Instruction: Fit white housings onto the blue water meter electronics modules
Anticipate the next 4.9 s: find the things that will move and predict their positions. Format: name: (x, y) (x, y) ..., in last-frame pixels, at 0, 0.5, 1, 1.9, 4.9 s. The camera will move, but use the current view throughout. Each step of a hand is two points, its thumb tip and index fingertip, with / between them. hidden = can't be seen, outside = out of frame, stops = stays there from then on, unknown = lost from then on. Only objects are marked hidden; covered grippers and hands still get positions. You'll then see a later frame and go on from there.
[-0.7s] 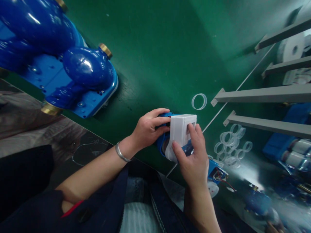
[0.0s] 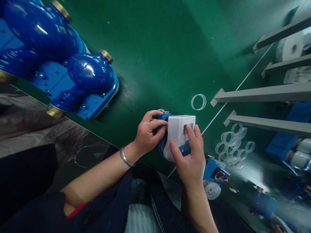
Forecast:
blue water meter with brass fittings: (164, 133) (164, 134) (166, 131) (162, 131) (125, 108)
white meter housing: (178, 134) (180, 135) (180, 134) (177, 133) (139, 120)
left hand: (165, 126)/(167, 124) (166, 125)/(169, 114) (167, 126)/(172, 122) (166, 124)/(168, 111) (146, 150)/(144, 131)
right hand: (173, 142)/(186, 126) (174, 143)/(188, 126) (173, 141)/(187, 125) (169, 140)/(183, 125) (169, 148)/(168, 140)

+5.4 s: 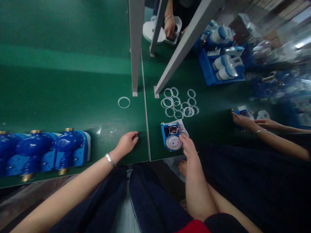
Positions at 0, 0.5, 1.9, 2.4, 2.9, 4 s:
blue water meter with brass fittings: (172, 136) (156, 136) (126, 142) stops
white meter housing: (183, 131) (170, 133) (147, 136) (144, 135) (138, 136) (126, 141)
left hand: (138, 137)/(139, 133) (151, 130)/(153, 129) (120, 140)/(122, 135) (125, 136)/(123, 138) (122, 140)/(122, 141) (123, 133)/(122, 134)
right hand: (180, 135)/(178, 134) (164, 137)/(162, 136) (157, 131)/(146, 131) (155, 130)/(146, 130) (147, 132)/(144, 129) (130, 146)/(133, 130)

